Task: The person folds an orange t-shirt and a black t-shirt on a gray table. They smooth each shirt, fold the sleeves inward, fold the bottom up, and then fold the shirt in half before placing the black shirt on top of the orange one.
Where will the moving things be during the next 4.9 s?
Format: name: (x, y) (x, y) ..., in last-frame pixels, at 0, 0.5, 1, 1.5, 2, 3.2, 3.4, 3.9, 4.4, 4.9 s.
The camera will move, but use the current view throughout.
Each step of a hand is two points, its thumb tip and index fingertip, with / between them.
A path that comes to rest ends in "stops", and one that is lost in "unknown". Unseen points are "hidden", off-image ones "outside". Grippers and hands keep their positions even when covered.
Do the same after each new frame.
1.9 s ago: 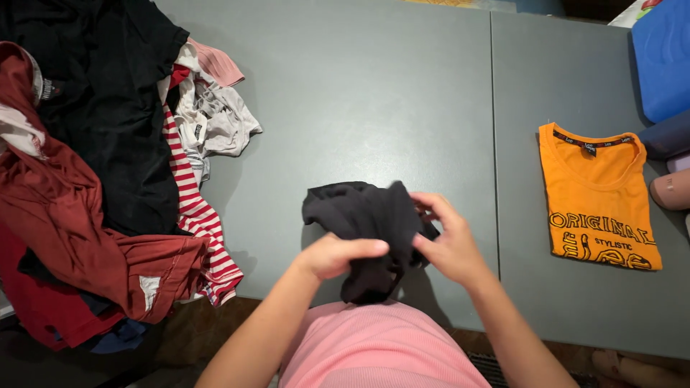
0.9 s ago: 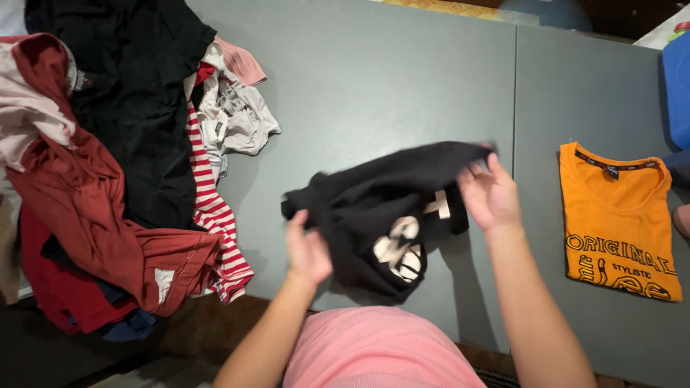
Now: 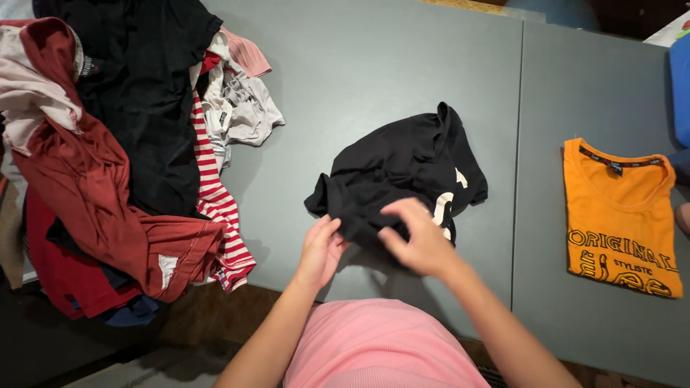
black t-shirt with white heart print: (397, 178) (409, 181) (440, 210) (431, 202) (396, 188) (409, 194) (408, 200) (402, 201) (402, 217) outside
left hand: (335, 223)/(340, 217) (360, 211)/(328, 186) (350, 202)/(356, 186) (382, 209)/(378, 198) (370, 192)/(362, 198) (278, 192)/(274, 181) (290, 214)/(291, 197) (250, 212)/(254, 177) (374, 213)/(393, 209) (260, 61)/(252, 30)
right hand: (383, 234)/(386, 209) (488, 212)/(481, 199) (558, 262)/(560, 250) (470, 244)/(464, 216) (406, 187)/(388, 160) (536, 260)/(545, 252) (514, 271)/(522, 247) (524, 292)/(523, 263) (433, 206)/(414, 190) (542, 36)/(536, 16)

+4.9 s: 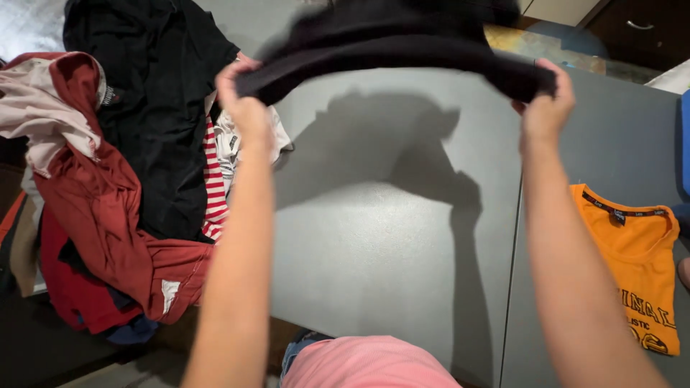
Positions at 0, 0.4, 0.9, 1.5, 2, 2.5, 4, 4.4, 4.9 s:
black t-shirt with white heart print: (394, 38) (381, 140) (423, 190) (417, 186) (424, 199) (429, 207) (413, 221) (403, 230) (401, 233)
left hand: (256, 97)/(248, 68) (312, 254)/(324, 244) (419, 264)/(422, 254) (307, 180)/(281, 165) (312, 225)/(295, 204) (308, 208)/(302, 204) (280, 271)/(290, 251) (332, 220)/(324, 194) (327, 211)/(308, 186)
right hand: (545, 81)/(538, 61) (519, 177)/(515, 172) (551, 198)/(569, 185) (449, 269)/(473, 246) (499, 265)/(511, 244) (347, 248)/(349, 238) (347, 281)/(338, 271) (442, 258)/(452, 239) (521, 276)/(530, 268)

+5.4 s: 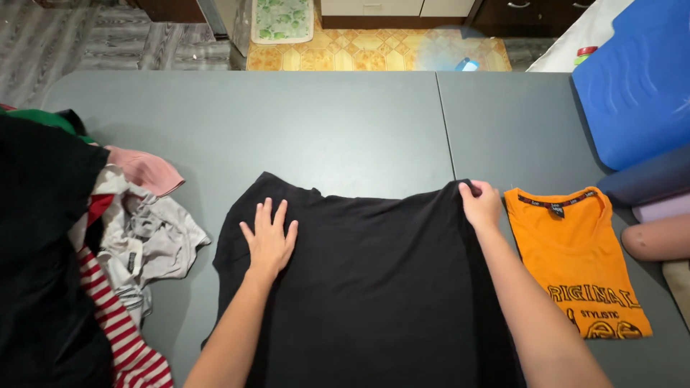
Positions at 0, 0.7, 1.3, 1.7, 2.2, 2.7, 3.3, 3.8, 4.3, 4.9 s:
black t-shirt with white heart print: (361, 289) (363, 286) (361, 285) (368, 288) (368, 289) (359, 293) (360, 289) (356, 295) (352, 299) (366, 302)
left hand: (297, 225)/(286, 202) (303, 213)/(273, 191) (381, 228)/(370, 196) (393, 227)/(390, 198) (453, 216)/(459, 192) (483, 223)/(467, 180) (248, 338)/(221, 315) (239, 387)/(214, 362) outside outside
right hand: (464, 185)/(473, 183) (481, 188)/(488, 194) (489, 190)/(486, 187) (505, 208)/(501, 201) (490, 219)/(492, 216) (494, 294)/(491, 298) (516, 339)/(516, 344) (508, 381)/(520, 379) outside/(493, 387) (549, 375)/(538, 363)

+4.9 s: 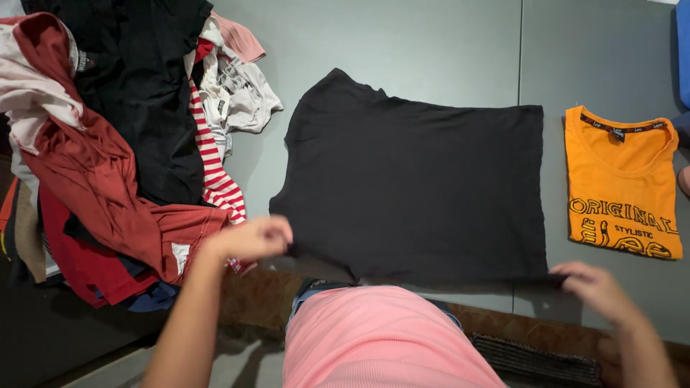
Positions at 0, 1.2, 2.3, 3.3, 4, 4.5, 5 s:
black t-shirt with white heart print: (415, 189) (407, 175) (399, 179) (405, 198) (416, 207) (416, 206) (412, 225)
left hand: (282, 248)/(288, 246) (283, 208)/(268, 184) (363, 219)/(358, 187) (317, 195)/(305, 167) (323, 116)/(301, 103) (329, 99)/(326, 93) (306, 220)/(311, 206)
right hand: (565, 285)/(557, 276) (533, 218)/(542, 225) (399, 227)/(403, 198) (487, 208)/(510, 186) (538, 156)/(553, 140) (541, 164)/(546, 159) (554, 226)/(550, 220)

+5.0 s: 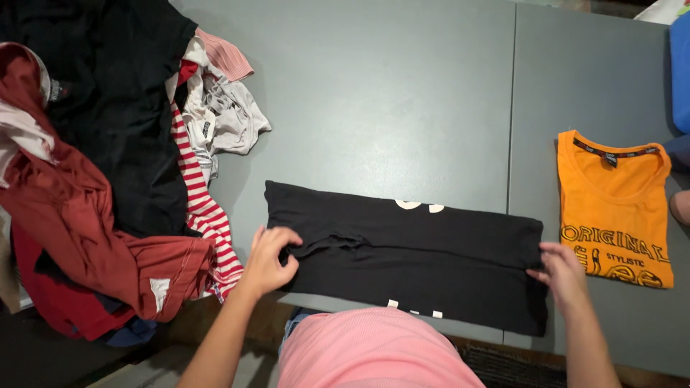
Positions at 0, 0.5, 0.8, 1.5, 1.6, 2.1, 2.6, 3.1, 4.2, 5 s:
black t-shirt with white heart print: (401, 257) (401, 258) (401, 254) (398, 249) (399, 249) (397, 255) (398, 255) (404, 245) (360, 216) (375, 235)
left hand: (290, 255)/(295, 242) (282, 196)/(268, 177) (277, 196)/(274, 182) (350, 203)/(322, 179) (321, 198)/(291, 174) (410, 247)/(399, 207) (414, 264)/(421, 231) (417, 255)/(428, 221) (305, 219)/(286, 177) (364, 190)/(342, 165)
right hand: (547, 255)/(542, 247) (518, 233)/(525, 211) (519, 243)/(529, 219) (444, 226)/(467, 200) (482, 226)/(510, 205) (518, 216)/(532, 212) (521, 257)/(527, 262) (478, 243)/(478, 212) (379, 255)/(386, 219) (420, 243)/(449, 216)

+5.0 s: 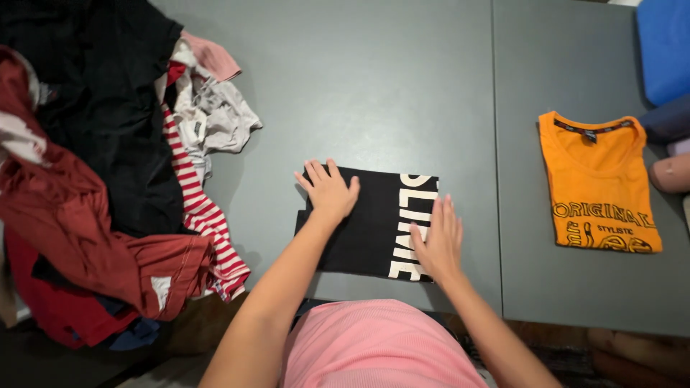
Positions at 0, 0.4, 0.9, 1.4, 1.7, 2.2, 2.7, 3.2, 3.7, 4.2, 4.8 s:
black t-shirt with white heart print: (370, 223) (364, 223) (482, 132) (435, 206) (431, 206) (424, 214) (512, 268) (600, 185) (598, 191) (597, 199) (605, 199)
left hand: (356, 181)/(333, 158) (422, 197)/(429, 180) (423, 111)/(423, 96) (397, 221)/(404, 210) (424, 236)/(430, 204) (389, 205)/(373, 181) (466, 252)/(463, 226) (575, 190)/(569, 164) (556, 194)/(546, 172) (552, 206)/(543, 186) (578, 153)/(543, 123)
right hand: (414, 227)/(440, 199) (424, 262)/(444, 244) (535, 192)/(545, 181) (465, 249)/(468, 235) (431, 231)/(450, 207) (458, 232)/(475, 231) (562, 259)/(545, 229) (659, 192)/(651, 179) (641, 221)/(644, 201) (641, 231)/(649, 212) (647, 177)/(654, 152)

